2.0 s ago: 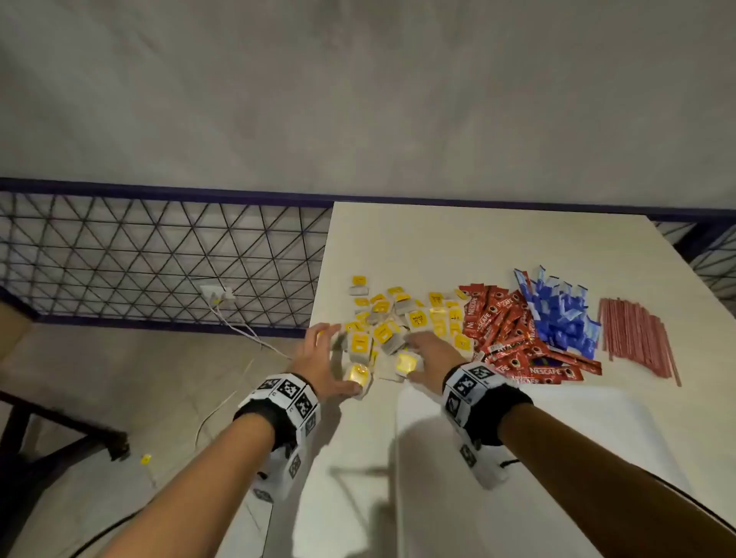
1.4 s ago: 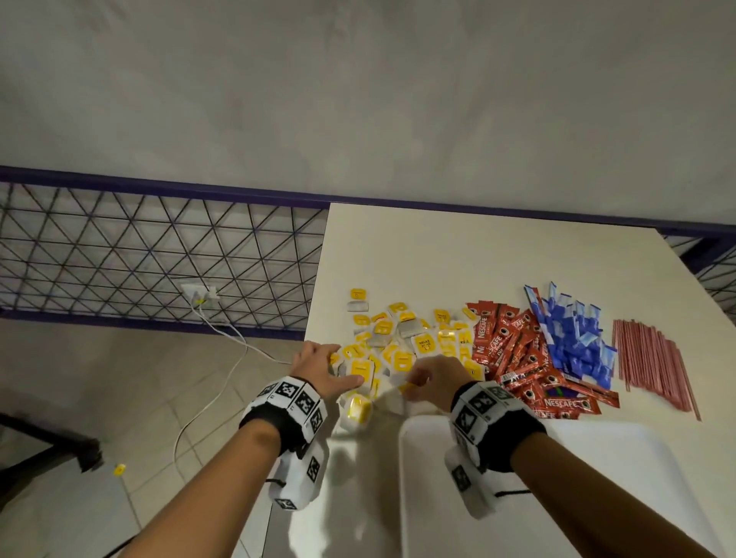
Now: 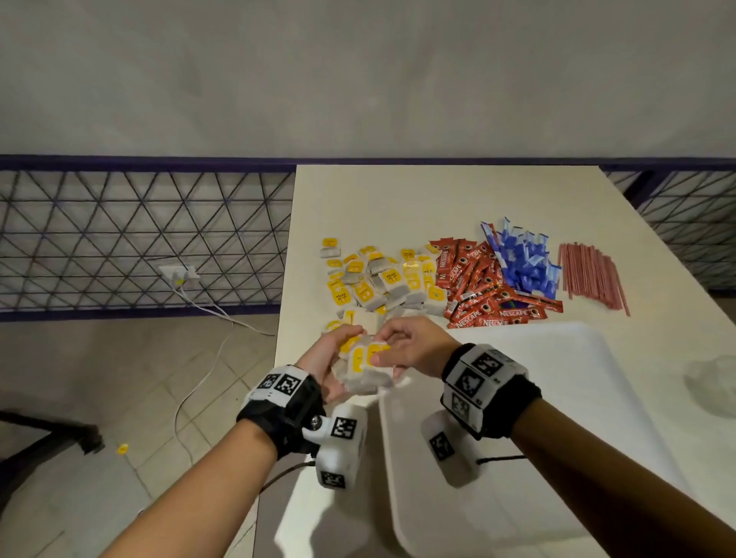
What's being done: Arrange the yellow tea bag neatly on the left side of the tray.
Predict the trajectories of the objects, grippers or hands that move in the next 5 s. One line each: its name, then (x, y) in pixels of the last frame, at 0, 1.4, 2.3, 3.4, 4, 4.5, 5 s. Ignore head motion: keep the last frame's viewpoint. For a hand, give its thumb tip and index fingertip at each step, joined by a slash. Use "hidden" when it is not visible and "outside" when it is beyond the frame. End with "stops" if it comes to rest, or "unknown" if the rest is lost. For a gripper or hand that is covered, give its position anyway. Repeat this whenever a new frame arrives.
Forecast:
yellow-tagged tea bag: (377, 360) (391, 348) (390, 342) stops
yellow-tagged tea bag: (357, 366) (337, 394) (336, 388) (386, 355) (394, 370) (392, 363) (391, 346)
left hand: (367, 332)/(383, 343) (349, 377)/(352, 355) (351, 354)/(355, 357) (376, 348)/(372, 365) (388, 357)/(386, 366) (378, 341)/(380, 343) (387, 351)/(370, 340)
right hand: (368, 360)/(373, 348) (382, 340)/(403, 346) (395, 343)/(406, 338) (389, 366)/(393, 361) (394, 369)/(408, 371) (395, 359)/(401, 356) (387, 346)/(400, 342)

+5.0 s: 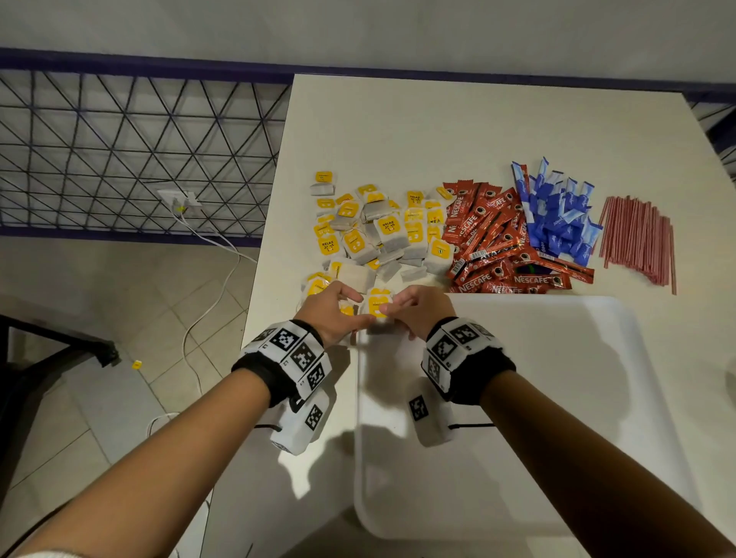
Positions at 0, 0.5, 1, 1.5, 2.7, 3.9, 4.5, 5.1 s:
yellow-tagged tea bag: hidden hidden hidden hidden (345, 319) (373, 355) (375, 327) (374, 327)
yellow-tagged tea bag: hidden hidden hidden hidden hidden (335, 340) (347, 331) (342, 332)
left hand: (373, 314)/(356, 298) (369, 314)/(358, 299) (359, 304)/(362, 301) (367, 286)/(368, 291) (339, 268)/(363, 306) (361, 342)/(361, 341) (375, 343)/(353, 328) (376, 344)/(356, 331)
right hand: (375, 308)/(389, 305) (378, 312)/(383, 311) (384, 311)/(387, 305) (384, 307)/(385, 303) (344, 326)/(361, 337) (378, 347)/(388, 354) (378, 322)/(387, 326) (381, 318)/(393, 324)

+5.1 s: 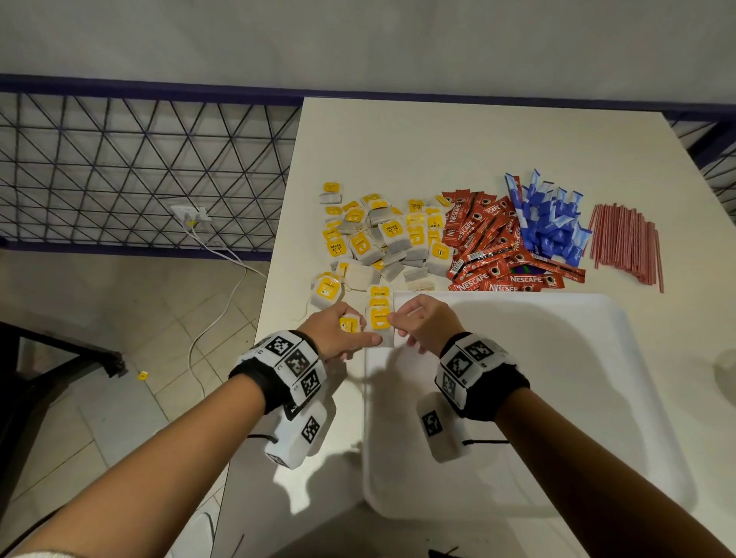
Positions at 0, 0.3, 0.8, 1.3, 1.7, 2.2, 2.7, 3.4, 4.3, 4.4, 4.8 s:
yellow-tagged tea bag: (350, 326) (358, 334) (369, 322) (367, 327) (386, 332) (380, 345) (380, 333) (380, 324) stops
yellow-tagged tea bag: hidden hidden hidden hidden (333, 335) (334, 347) (348, 349) (380, 351) (383, 354) (382, 353) (379, 343)
left hand: (382, 336)/(363, 325) (382, 364)/(377, 332) (378, 342)/(369, 326) (354, 291)/(358, 339) (331, 302)/(329, 329) (343, 344)/(327, 351) (341, 348)/(342, 354) (376, 351)/(368, 351) (375, 361)/(372, 365) (370, 362)/(370, 363) (386, 361)/(361, 351)
right hand: (386, 313)/(398, 317) (352, 335)/(362, 333) (369, 326)/(373, 317) (375, 320)/(386, 317) (387, 323)/(395, 322) (378, 331)/(386, 327) (377, 325)/(387, 323) (379, 347)/(387, 348) (382, 352)/(392, 353) (381, 349)/(390, 350) (379, 339)/(390, 336)

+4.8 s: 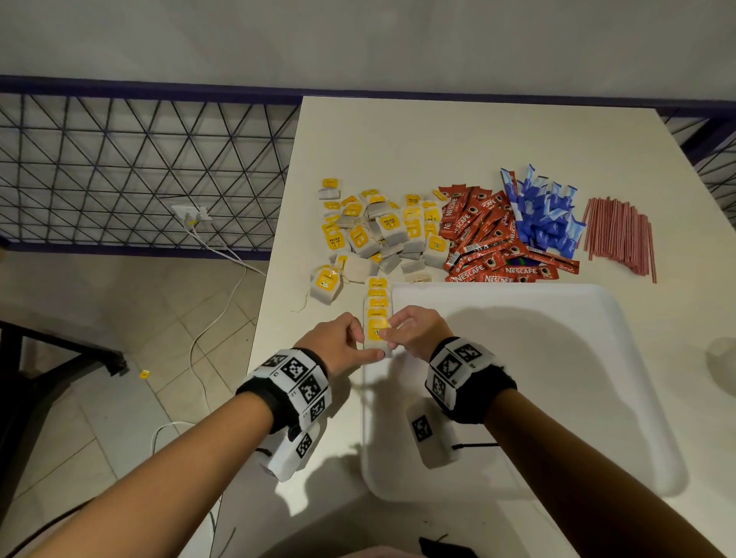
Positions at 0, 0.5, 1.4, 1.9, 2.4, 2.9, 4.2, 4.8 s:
yellow-tagged tea bag: hidden hidden (364, 346) (380, 359) (379, 351) (377, 345) stops
yellow-tagged tea bag: hidden hidden hidden hidden hidden hidden (413, 274) (350, 273)
yellow-tagged tea bag: (325, 283) (325, 283) (325, 283) (325, 283) (325, 283) (325, 283) (329, 278) (285, 272)
left hand: (384, 350)/(359, 340) (383, 340)/(362, 337) (358, 317)/(364, 315) (374, 356)/(377, 341) (366, 351)/(364, 332) (393, 367)/(364, 349) (332, 286)/(313, 269) (298, 275)/(296, 272)
right hand: (377, 329)/(387, 326) (380, 324)/(393, 322) (361, 340)/(373, 342) (381, 364)/(394, 363) (381, 353)/(394, 354) (381, 347)/(392, 349) (415, 273)/(421, 278) (348, 269)/(345, 259)

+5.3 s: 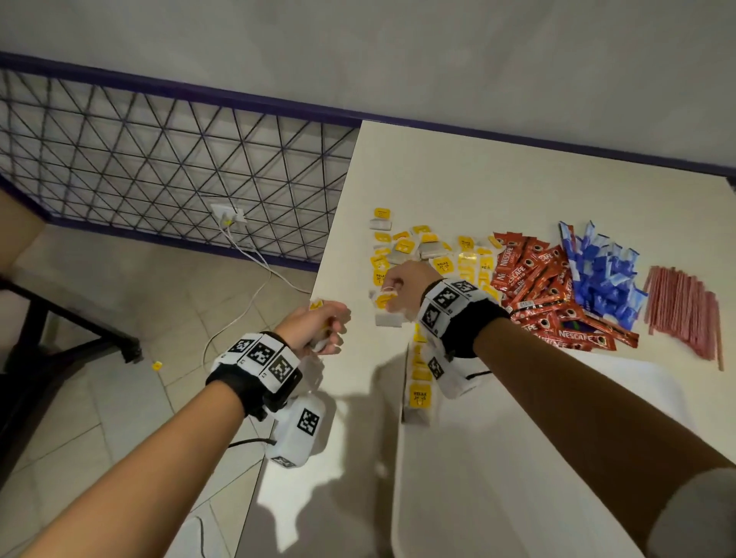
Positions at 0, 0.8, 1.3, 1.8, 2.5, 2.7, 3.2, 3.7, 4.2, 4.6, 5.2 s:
yellow-tagged tea bag: (388, 308) (406, 360) (415, 401) (417, 424) (434, 464) (441, 443) (433, 435) (420, 449) (417, 412) (416, 410) hidden
yellow-tagged tea bag: (317, 311) (366, 376) (368, 387) (380, 406) (417, 453) (410, 443) (400, 439) (384, 449) (375, 421) (384, 413) (367, 400)
left hand: (341, 308)/(345, 313) (403, 368)/(405, 378) (407, 391)/(413, 394) (413, 424)/(407, 420) (457, 483)/(438, 461) (435, 458)/(435, 450) (431, 435)/(424, 438) (414, 456)/(408, 458) (402, 434)/(399, 436) (410, 431)/(399, 429) (379, 421)/(401, 413)
right hand: (389, 302)/(382, 293) (400, 363)/(407, 355) (406, 401)/(416, 398) (442, 403)/(437, 410) (466, 406)/(473, 420) (446, 427)/(451, 438) (447, 456)/(450, 473) (423, 446)/(439, 452) (425, 410)/(432, 416) (424, 404)/(434, 408) (386, 417)/(405, 410)

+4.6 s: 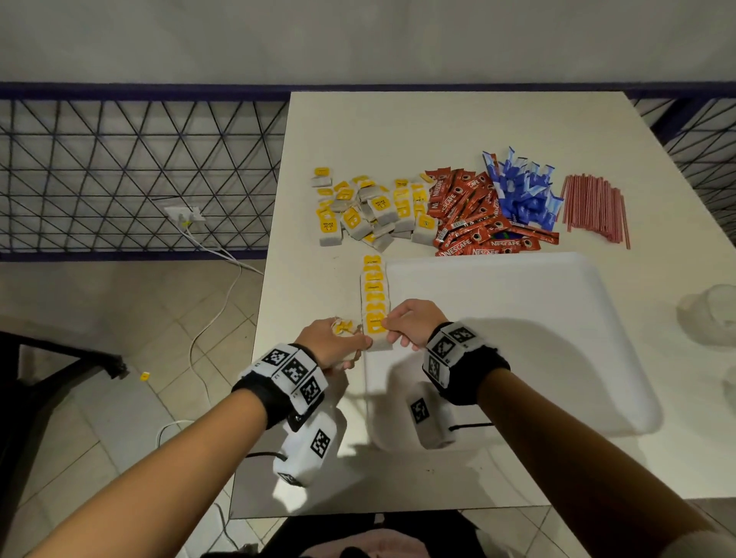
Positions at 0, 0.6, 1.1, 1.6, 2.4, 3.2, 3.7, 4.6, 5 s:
plain-faced white tea bag: hidden (353, 322) (357, 338) (382, 352) (378, 339) stops
yellow-tagged tea bag: hidden hidden hidden hidden hidden (345, 324) (363, 334) (383, 369) (378, 353)
yellow-tagged tea bag: (344, 329) (320, 311) (313, 322) (334, 340) (353, 336) hidden hidden (337, 371) (335, 348)
left hand: (372, 343)/(362, 344) (337, 331)/(355, 322) (332, 339)/(339, 316) (371, 357)/(363, 349) (387, 355)/(359, 332) (380, 346)/(371, 331) (387, 351)/(393, 338) (361, 382)/(364, 381) (373, 357)/(354, 366)
right hand: (381, 320)/(389, 320) (340, 323)/(357, 317) (361, 333)/(367, 328) (382, 341)/(387, 340) (379, 334)/(390, 331) (376, 323)/(381, 309) (364, 335)/(378, 326) (375, 361)/(387, 358) (371, 343)/(378, 338)

